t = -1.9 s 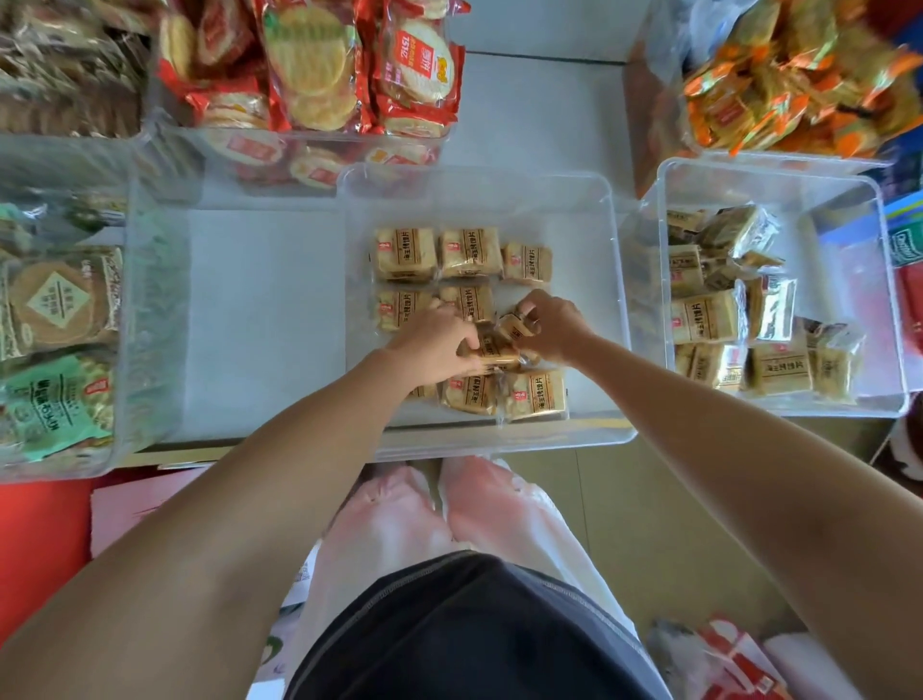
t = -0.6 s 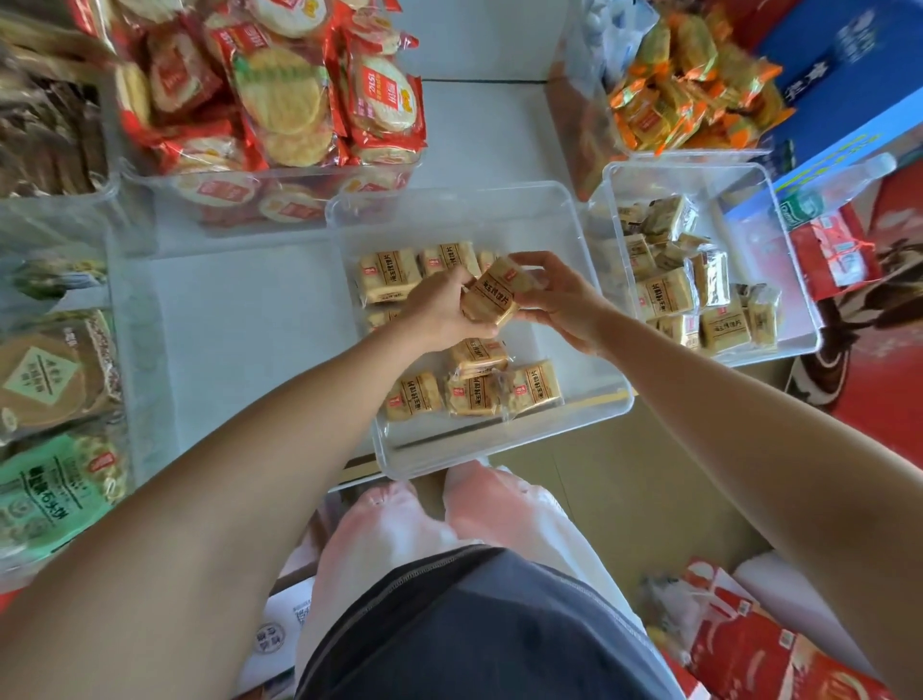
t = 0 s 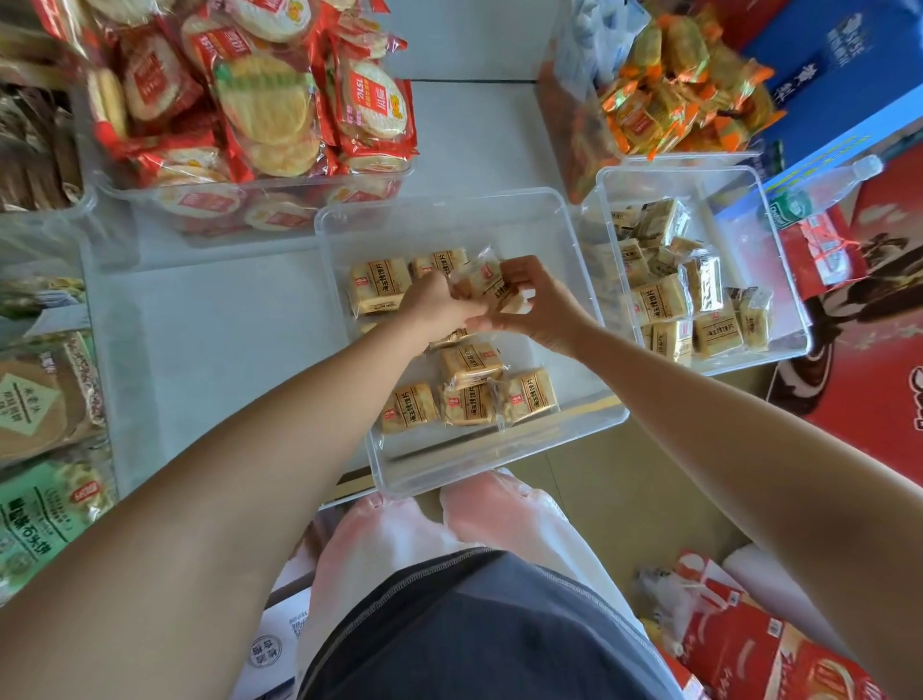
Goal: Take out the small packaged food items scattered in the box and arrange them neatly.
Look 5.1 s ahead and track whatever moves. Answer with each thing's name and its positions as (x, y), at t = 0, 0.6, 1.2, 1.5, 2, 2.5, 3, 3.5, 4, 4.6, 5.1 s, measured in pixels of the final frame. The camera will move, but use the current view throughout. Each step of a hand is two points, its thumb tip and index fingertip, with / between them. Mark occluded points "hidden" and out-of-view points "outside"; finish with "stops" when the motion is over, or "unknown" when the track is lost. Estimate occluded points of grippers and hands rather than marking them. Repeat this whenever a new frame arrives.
tan wrapped biscuit packet: (483, 281) (501, 311) (490, 314) (502, 315) stops
tan wrapped biscuit packet: (472, 362) (472, 362) (472, 362) (463, 363) (475, 311) (471, 283) (495, 277) (488, 265) stops
tan wrapped biscuit packet: (408, 407) (408, 407) (408, 407) (408, 407) (408, 407) (408, 407) (408, 407) (408, 407) (408, 407) (402, 402) (399, 379)
left hand: (493, 304)/(476, 313) (452, 333)/(459, 273) (448, 341)/(456, 279) (429, 322)/(444, 275) (431, 331)/(421, 304) (457, 297)/(448, 271) (459, 311)/(466, 259) (449, 321)/(449, 266) (435, 297)/(439, 280) (369, 351)/(373, 309) (367, 351)/(373, 313)
right hand: (480, 325)/(500, 275) (524, 310)/(509, 292) (504, 318)/(503, 310) (466, 378)/(460, 345) (464, 327)/(490, 288) (509, 285)/(512, 265) (515, 277)/(515, 259) (484, 290)/(488, 260) (474, 326)/(463, 314) (420, 415)/(407, 369) (423, 397)/(431, 368)

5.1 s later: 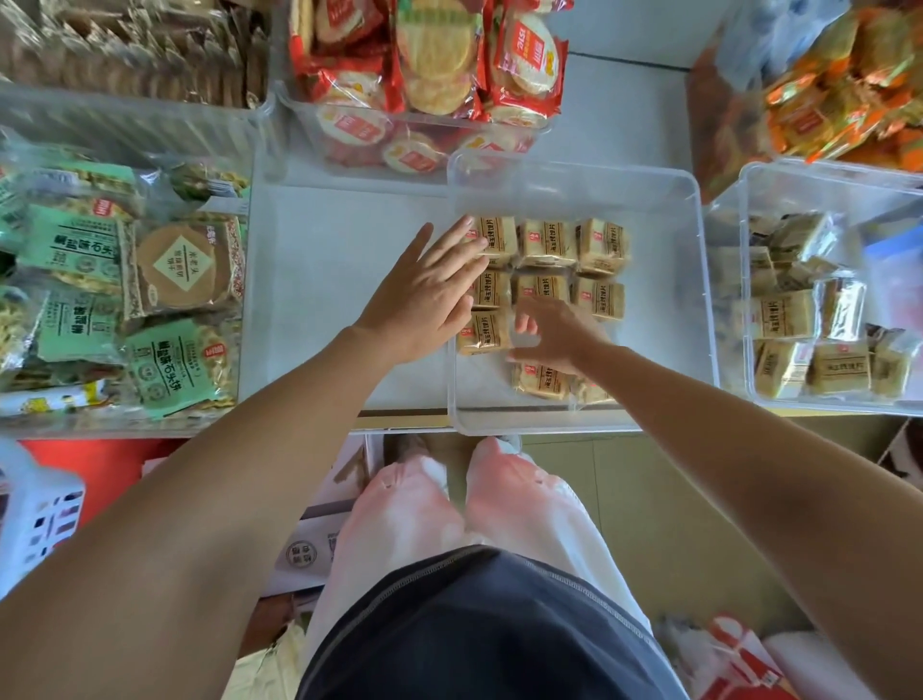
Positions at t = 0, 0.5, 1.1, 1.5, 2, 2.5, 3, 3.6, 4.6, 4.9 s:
tan wrapped biscuit packet: (542, 380) (539, 364) (491, 380) stops
tan wrapped biscuit packet: (594, 391) (594, 391) (594, 391) (594, 391) (601, 351) (547, 325) (511, 334) (508, 313) (490, 289) hidden
left hand: (469, 291)/(480, 259) (472, 288)/(478, 259) (471, 287)/(480, 258) (488, 291)/(480, 264) (507, 306)/(478, 288) (504, 305)/(478, 291) (490, 301)/(481, 268) (486, 294)/(482, 255) (478, 298)/(472, 256) (526, 333)/(541, 283)
right hand: (503, 356)/(517, 331) (545, 387)/(539, 343) (514, 379)/(515, 351) (555, 361)/(541, 351) (587, 363)/(589, 305) (532, 324)/(539, 295) (538, 342)/(497, 299) (489, 325)/(498, 291) (511, 305)/(496, 273) (585, 360)/(579, 347)

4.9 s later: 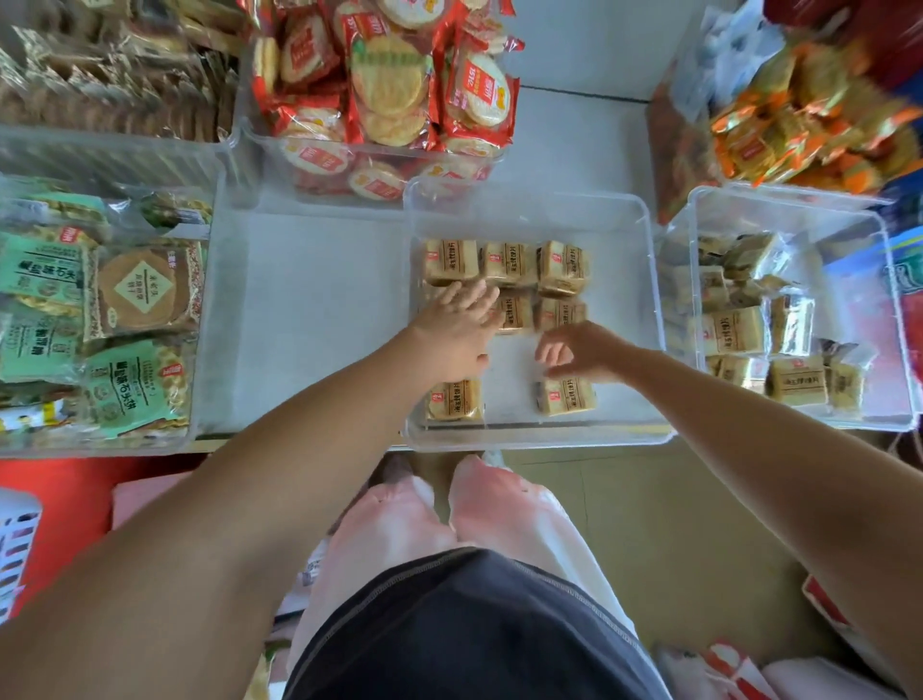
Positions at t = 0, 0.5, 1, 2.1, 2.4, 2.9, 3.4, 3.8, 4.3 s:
tan wrapped biscuit packet: (565, 394) (538, 392) (526, 301) (519, 307) stops
tan wrapped biscuit packet: (734, 331) (734, 331) (734, 331) (734, 331) (749, 330) (750, 316) (717, 324) (715, 318) (735, 312)
tan wrapped biscuit packet: (792, 323) (792, 323) (792, 323) (792, 323) (803, 309) (817, 298) (793, 302) (798, 291) (800, 297)
left hand: (484, 350)/(500, 302) (470, 352)/(483, 299) (472, 340)/(476, 286) (731, 318)/(729, 303) (768, 368)/(761, 300) (791, 299)/(772, 259) (745, 305)/(744, 278) (740, 301)/(725, 274) (757, 323)/(729, 284)
right hand: (547, 377)/(541, 364) (530, 412)/(518, 368) (522, 314)/(518, 281) (811, 285)/(800, 278) (775, 320)/(799, 287) (818, 294)/(811, 268) (788, 316)/(781, 275) (791, 306)/(789, 279) (801, 300)/(790, 277)

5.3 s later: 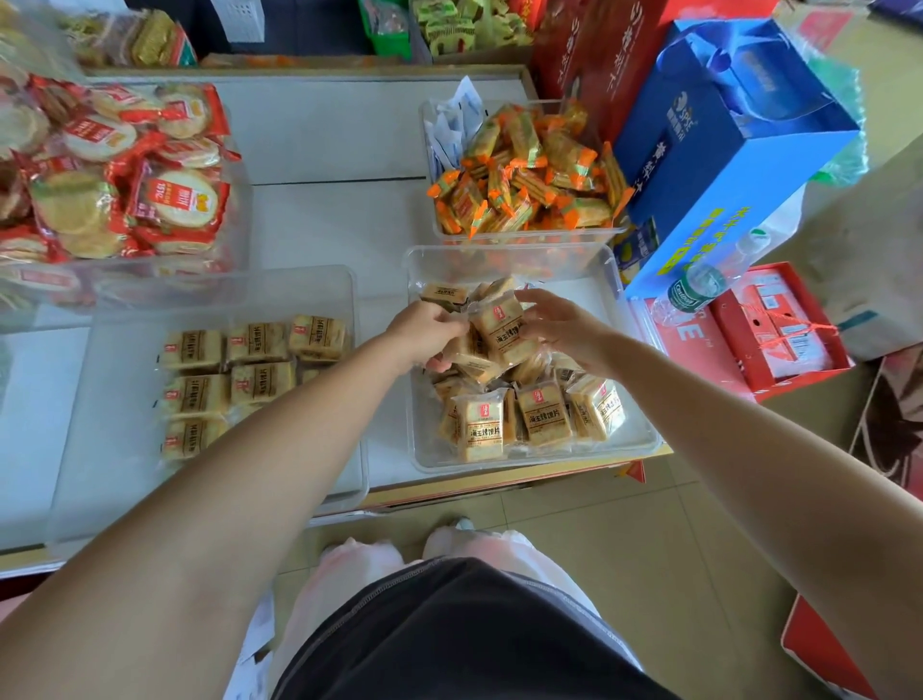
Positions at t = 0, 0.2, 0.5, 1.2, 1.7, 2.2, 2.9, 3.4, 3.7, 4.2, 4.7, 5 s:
tan wrapped biscuit packet: (469, 351) (463, 350) (460, 344) (463, 341) (415, 346) (214, 363) (180, 452) (185, 443) stops
tan wrapped biscuit packet: (505, 329) (499, 332) (487, 340) (501, 319) (410, 318) (236, 357) (169, 441) (182, 466) (179, 496) (177, 492) stops
left hand: (463, 328)/(460, 340) (452, 319)/(457, 345) (463, 324)/(463, 338) (455, 334)/(450, 332) (415, 345)/(398, 324) (180, 369)/(188, 381) (79, 426)/(103, 383) (83, 426)/(109, 386) (94, 425)/(107, 384) stops
right hand: (522, 338)/(507, 303) (510, 339)/(503, 308) (485, 378)/(483, 315) (485, 351)/(506, 318) (410, 331)/(430, 294) (243, 400)/(259, 356) (183, 463)/(179, 420) (188, 498)/(189, 439) (193, 491)/(179, 464) (194, 471)/(196, 461) (191, 472)/(195, 429) (183, 472)/(185, 428)

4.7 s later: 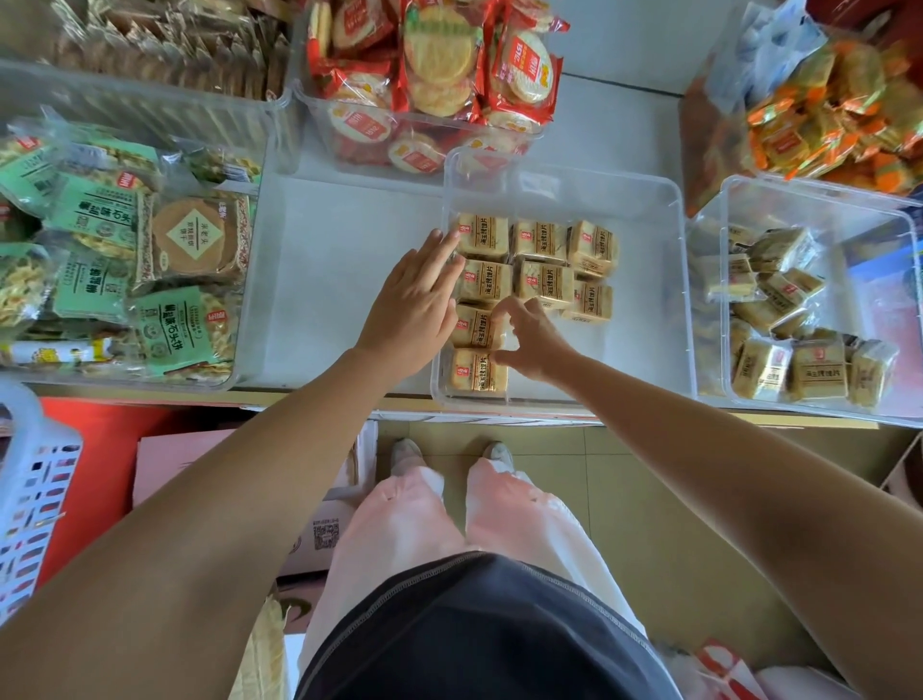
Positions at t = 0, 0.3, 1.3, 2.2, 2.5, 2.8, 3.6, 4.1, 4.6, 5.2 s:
tan wrapped biscuit packet: hidden hidden hidden (762, 290) (770, 294) (773, 297) (789, 277) (718, 260) (548, 274) (541, 355)
tan wrapped biscuit packet: hidden hidden (756, 310) (799, 303) (803, 309) (813, 313) (825, 283) (743, 252) (567, 263) (546, 333)
left hand: (447, 296)/(458, 259) (446, 296)/(457, 260) (739, 288)/(757, 245) (782, 308)/(772, 273) (776, 300)/(769, 259) (768, 301)/(780, 264) (815, 247)/(799, 251) (776, 234)/(734, 242) (581, 261)/(566, 262) (480, 278)/(482, 276)
right hand: (492, 356)/(493, 317) (485, 354)/(482, 314) (782, 303)/(786, 284) (820, 296)/(821, 262) (823, 302)/(823, 268) (834, 305)/(829, 278) (852, 270)/(842, 251) (755, 218)/(735, 196) (558, 304)/(560, 217) (555, 364)/(555, 317)

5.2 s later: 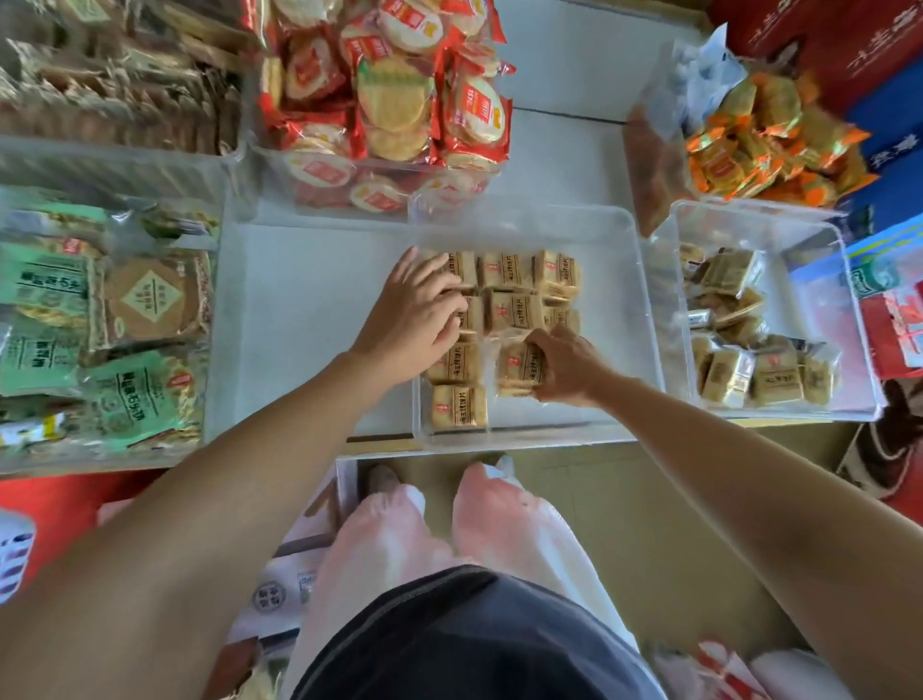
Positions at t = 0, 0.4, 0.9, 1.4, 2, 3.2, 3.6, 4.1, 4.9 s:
tan wrapped biscuit packet: (518, 384) (512, 386) (506, 382) (500, 378) hidden hidden hidden hidden hidden
tan wrapped biscuit packet: (728, 375) (728, 375) (728, 375) (728, 375) (728, 375) (756, 335) (757, 322) (685, 283) (560, 393)
tan wrapped biscuit packet: (818, 375) (818, 375) (818, 375) (818, 375) hidden (831, 361) (820, 303) (712, 263) (566, 380)
left hand: (452, 317)/(454, 314) (447, 321)/(452, 319) (447, 320)/(450, 317) (453, 315)/(455, 308) (718, 341)/(720, 311) (765, 332)/(743, 315) (759, 307)/(753, 300) (691, 249)/(682, 268) (486, 326)/(483, 321)
right hand: (532, 391)/(527, 345) (521, 398)/(521, 347) (524, 385)/(539, 368) (548, 343)/(554, 344) (751, 361)/(744, 340) (810, 363)/(833, 324) (785, 308)/(804, 274) (719, 268)/(710, 241) (576, 374)/(556, 352)

